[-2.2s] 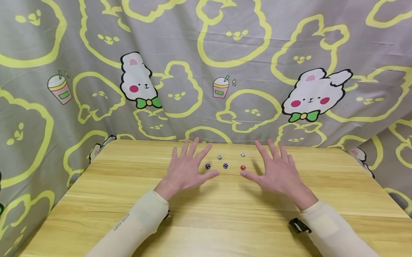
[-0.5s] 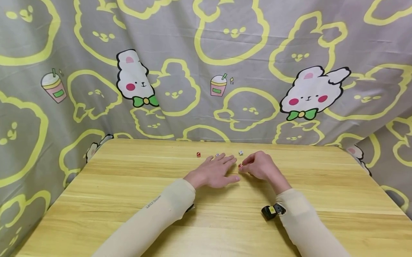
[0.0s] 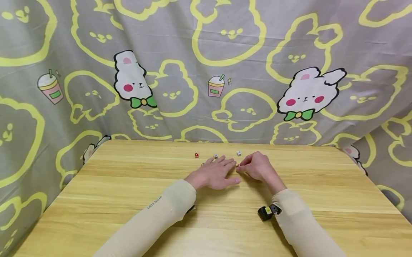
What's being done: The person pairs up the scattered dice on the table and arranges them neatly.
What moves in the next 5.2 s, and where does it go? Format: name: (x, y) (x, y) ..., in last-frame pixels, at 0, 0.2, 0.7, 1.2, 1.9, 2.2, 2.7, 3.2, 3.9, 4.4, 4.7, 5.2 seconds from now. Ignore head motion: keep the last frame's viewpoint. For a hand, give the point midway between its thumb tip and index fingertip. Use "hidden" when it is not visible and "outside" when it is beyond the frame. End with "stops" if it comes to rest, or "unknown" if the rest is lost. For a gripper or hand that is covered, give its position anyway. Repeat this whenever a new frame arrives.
red die: (238, 166) (238, 166) (237, 169) (234, 173) (229, 182) (226, 187) (221, 195) (219, 201) stops
right hand: (240, 169) (240, 170) (238, 171) (234, 176) (229, 186) (227, 191) (223, 200) (222, 205) (220, 207) stops

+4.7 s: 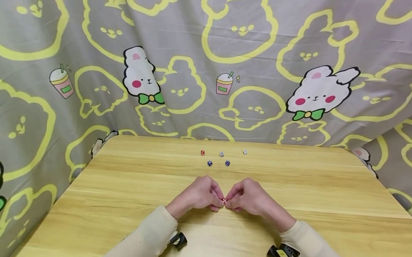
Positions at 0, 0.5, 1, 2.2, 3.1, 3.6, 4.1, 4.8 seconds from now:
right hand: (227, 206) (227, 207) (227, 206) (228, 168) (210, 149) (208, 147) (204, 152) (203, 155)

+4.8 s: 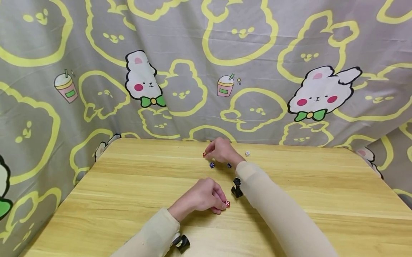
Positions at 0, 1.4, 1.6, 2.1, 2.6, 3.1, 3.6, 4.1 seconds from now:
red die: (205, 154) (204, 155) (205, 154) (205, 151) (208, 149) (214, 153) (225, 162) (231, 173)
right hand: (205, 156) (204, 157) (204, 157) (204, 153) (208, 151) (214, 156) (226, 164) (232, 176)

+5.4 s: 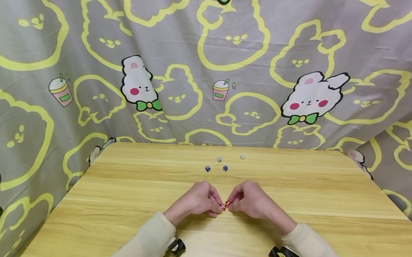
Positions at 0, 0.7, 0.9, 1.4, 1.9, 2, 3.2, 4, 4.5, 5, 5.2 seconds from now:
left hand: (222, 212) (221, 212) (221, 211) (221, 212) (221, 212) (221, 212) (222, 212) (218, 202) (214, 190) (209, 176) (208, 172)

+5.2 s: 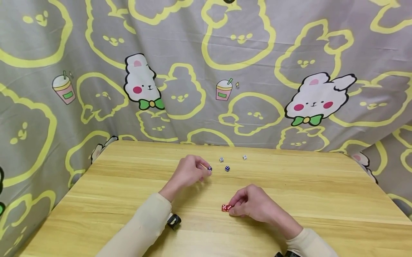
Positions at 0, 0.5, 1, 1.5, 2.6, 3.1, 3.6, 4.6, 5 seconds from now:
blue die: (210, 168) (210, 168) (210, 168) (209, 168) (210, 169) (212, 174) (215, 180) (222, 192) (222, 193)
left hand: (210, 172) (208, 168) (210, 170) (210, 172) (210, 173) (212, 178) (215, 184) (222, 197) (222, 198)

